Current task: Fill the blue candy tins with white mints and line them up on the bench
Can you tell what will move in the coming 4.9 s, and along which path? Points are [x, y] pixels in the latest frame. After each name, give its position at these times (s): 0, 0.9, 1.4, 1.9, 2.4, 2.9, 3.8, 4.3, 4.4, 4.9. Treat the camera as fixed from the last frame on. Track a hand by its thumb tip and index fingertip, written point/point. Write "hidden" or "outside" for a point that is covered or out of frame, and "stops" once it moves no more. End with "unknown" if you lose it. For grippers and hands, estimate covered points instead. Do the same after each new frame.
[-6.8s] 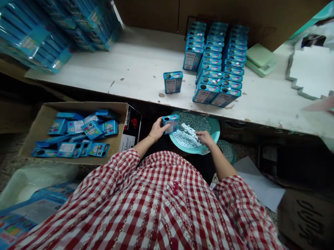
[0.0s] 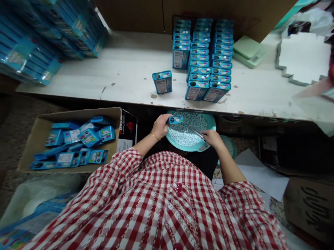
blue candy tin: [162, 82] [171, 65] [180, 59] stops
blue candy tin: [175, 121] [169, 78] [180, 69] stops
blue candy tin: [107, 134] [107, 134] [107, 134] [107, 134] [112, 131] [113, 130] [115, 128] [103, 125] [117, 122] [178, 128]
narrow metal scoop: [196, 132] [191, 136] [190, 132] [189, 134] [188, 135] [186, 134] [183, 135] [181, 132] [184, 131] [196, 126]
left hand: [169, 124]/[174, 117] [168, 83]/[164, 66] [144, 84]/[138, 72] [117, 135]/[103, 129] [108, 134]/[105, 126] unknown
right hand: [205, 135]/[200, 134] [197, 139]/[192, 138] [194, 135]/[193, 135] [194, 138]/[192, 136] [192, 138]/[191, 136] [194, 137]/[191, 135] [186, 138]/[183, 137] [185, 135]/[183, 135] [187, 135]/[185, 134] [200, 132]/[197, 129]

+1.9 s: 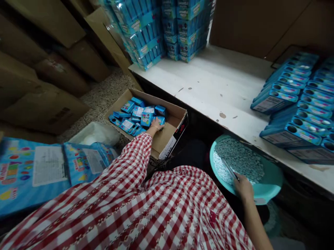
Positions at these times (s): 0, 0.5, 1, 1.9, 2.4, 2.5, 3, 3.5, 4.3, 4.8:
blue candy tin: [160, 121] [163, 123] [164, 123] [168, 122] [169, 120] [191, 128] [229, 159] [230, 160] [230, 160] [233, 150]
narrow metal scoop: [230, 169] [228, 169] [228, 167] [224, 166] [224, 162] [229, 164] [252, 170] [243, 169] [247, 167] [231, 165]
left hand: [164, 128]/[157, 117] [159, 124]/[160, 116] unknown
right hand: [235, 178]/[233, 173] [233, 176]/[231, 173] [238, 178]/[233, 172] [225, 171]/[221, 168] [227, 169]/[224, 166] [231, 170]/[228, 167] [256, 181]/[251, 174] [254, 178]/[245, 173] [259, 173]/[256, 168] [240, 174]/[236, 171]

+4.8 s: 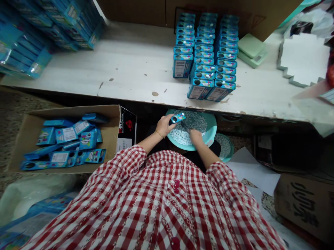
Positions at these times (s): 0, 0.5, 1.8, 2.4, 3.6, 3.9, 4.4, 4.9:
narrow metal scoop: [186, 130] [183, 134] [191, 126] [188, 133] [183, 133] [182, 133] [192, 128] [198, 127]
right hand: [194, 132]/[191, 132] [191, 138]/[187, 136] [198, 132]/[195, 131] [196, 137]/[190, 135] [188, 135]/[185, 134] [191, 138]/[187, 135] [199, 130]/[193, 130] [205, 129]/[200, 129]

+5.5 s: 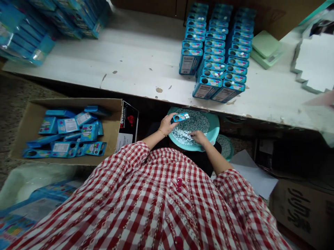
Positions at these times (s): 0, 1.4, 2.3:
blue candy tin: [181, 118] [182, 120] [185, 111]
left hand: [178, 122]/[178, 115] [180, 125]/[179, 117] [181, 116]/[182, 106]

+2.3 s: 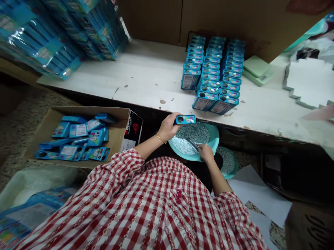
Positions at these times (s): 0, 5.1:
blue candy tin: [185, 120] [187, 86]
left hand: [181, 124]/[183, 116] [96, 123]/[96, 121]

